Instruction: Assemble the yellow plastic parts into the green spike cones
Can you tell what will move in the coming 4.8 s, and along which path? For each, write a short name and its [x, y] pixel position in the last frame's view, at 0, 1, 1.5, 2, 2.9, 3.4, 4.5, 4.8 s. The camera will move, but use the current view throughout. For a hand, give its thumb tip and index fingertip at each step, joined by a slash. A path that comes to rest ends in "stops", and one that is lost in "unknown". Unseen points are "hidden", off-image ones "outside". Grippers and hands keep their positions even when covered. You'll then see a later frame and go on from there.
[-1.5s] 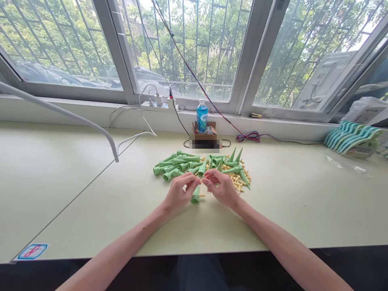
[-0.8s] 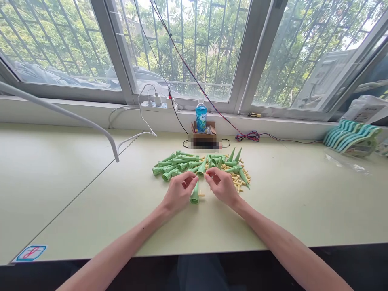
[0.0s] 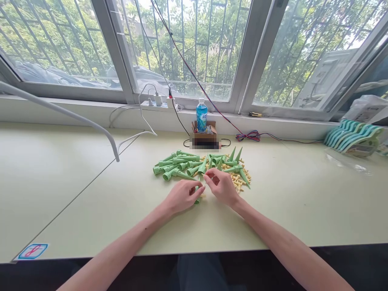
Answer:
green spike cone: [198, 197] [191, 178] [191, 176] [190, 176] [193, 177] stops
small yellow plastic part: [205, 176] [203, 177] [202, 178] [202, 179] [200, 181] stops
left hand: [203, 188]/[200, 195] [195, 174]/[194, 166] [195, 172]/[193, 173] [196, 172]/[191, 175] [198, 173]/[192, 176] [198, 174]/[193, 176] stops
right hand: [205, 177]/[206, 180] [204, 178]/[203, 181] [203, 179]/[202, 181] [202, 180]/[201, 181] [200, 184]/[200, 182] [200, 183]/[200, 183] [199, 185]/[200, 186] [201, 182]/[204, 193]

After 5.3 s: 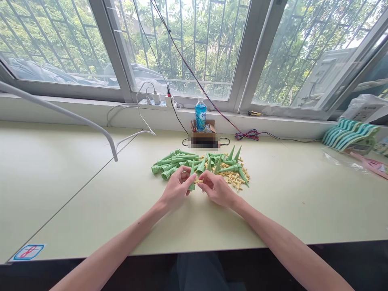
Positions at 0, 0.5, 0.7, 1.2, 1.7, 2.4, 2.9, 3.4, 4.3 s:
right hand: [199, 184]/[199, 183] [201, 179]/[203, 193] [199, 181]/[200, 187] [200, 182]/[202, 189] [198, 185]/[199, 184] [199, 183]/[200, 187] [200, 181]/[202, 191] [199, 184]/[199, 187] [199, 184]/[199, 186]

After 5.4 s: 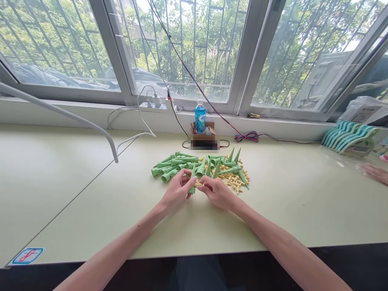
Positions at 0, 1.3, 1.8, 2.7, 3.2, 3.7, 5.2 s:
green spike cone: [193, 180] [192, 180] [192, 180] [192, 180] [193, 181] [194, 184] [205, 190]
small yellow plastic part: [198, 184] [198, 185] [198, 185] [198, 186] [197, 186] [199, 187] [206, 186]
right hand: [200, 186]/[203, 190] [200, 187]/[202, 190] [199, 186]/[201, 192] [198, 188]/[201, 194] [198, 187]/[203, 196] [203, 177]/[202, 187] [209, 173]/[217, 182]

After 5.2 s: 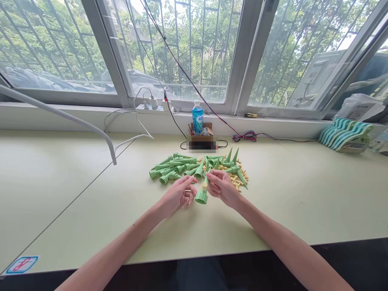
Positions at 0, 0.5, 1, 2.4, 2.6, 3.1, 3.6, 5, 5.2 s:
green spike cone: [203, 192] [236, 158] [241, 153] [214, 173] [217, 161] stops
left hand: [196, 177]/[197, 183] [197, 177]/[196, 188] [197, 179]/[196, 189] [199, 180]/[197, 191] [199, 180]/[197, 191] [187, 175]/[187, 182] [189, 177]/[191, 172] [195, 182]/[192, 182] [196, 183]/[196, 184]
right hand: [207, 174]/[216, 183] [239, 153]/[239, 161] [246, 149]/[245, 155] [220, 150]/[221, 152] [232, 149]/[231, 150] [193, 181]/[195, 186] [191, 188]/[193, 194] [195, 177]/[194, 173] [196, 179]/[195, 176]

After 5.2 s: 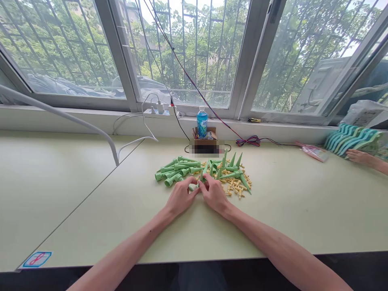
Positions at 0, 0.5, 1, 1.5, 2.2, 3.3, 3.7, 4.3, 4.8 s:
small yellow plastic part: hidden hidden hidden hidden [194, 185] [194, 180] [196, 176] [203, 179] [211, 176]
left hand: [200, 186]/[199, 187] [195, 187]/[201, 186] [193, 187]/[201, 189] [192, 185]/[197, 186] [194, 185]/[193, 187] [194, 180]/[194, 184] [194, 180]/[195, 182] [198, 186]/[200, 187] [202, 189]/[203, 180]
right hand: [200, 182]/[199, 179] [200, 179]/[200, 185] [201, 179]/[200, 175] [204, 178]/[202, 176] [203, 178]/[202, 172] [205, 177]/[204, 173] [207, 176]/[203, 169] [206, 179]/[204, 182] [211, 176]/[210, 178]

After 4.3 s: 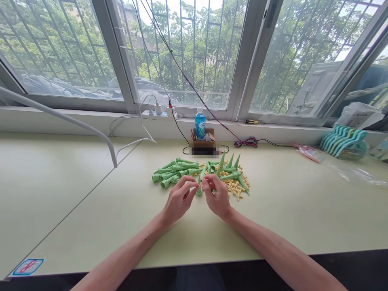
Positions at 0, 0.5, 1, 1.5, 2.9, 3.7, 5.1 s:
green spike cone: [199, 188] [199, 187] [197, 189] [194, 186] [192, 184] [192, 188] [192, 188]
small yellow plastic part: [201, 181] [209, 177] [208, 174] [205, 175] [199, 180] stops
left hand: [196, 188]/[198, 189] [200, 190]/[201, 182] [198, 185]/[198, 189] [195, 184]/[196, 182] [194, 186]/[197, 184] [195, 183]/[193, 186] [181, 174]/[186, 182]

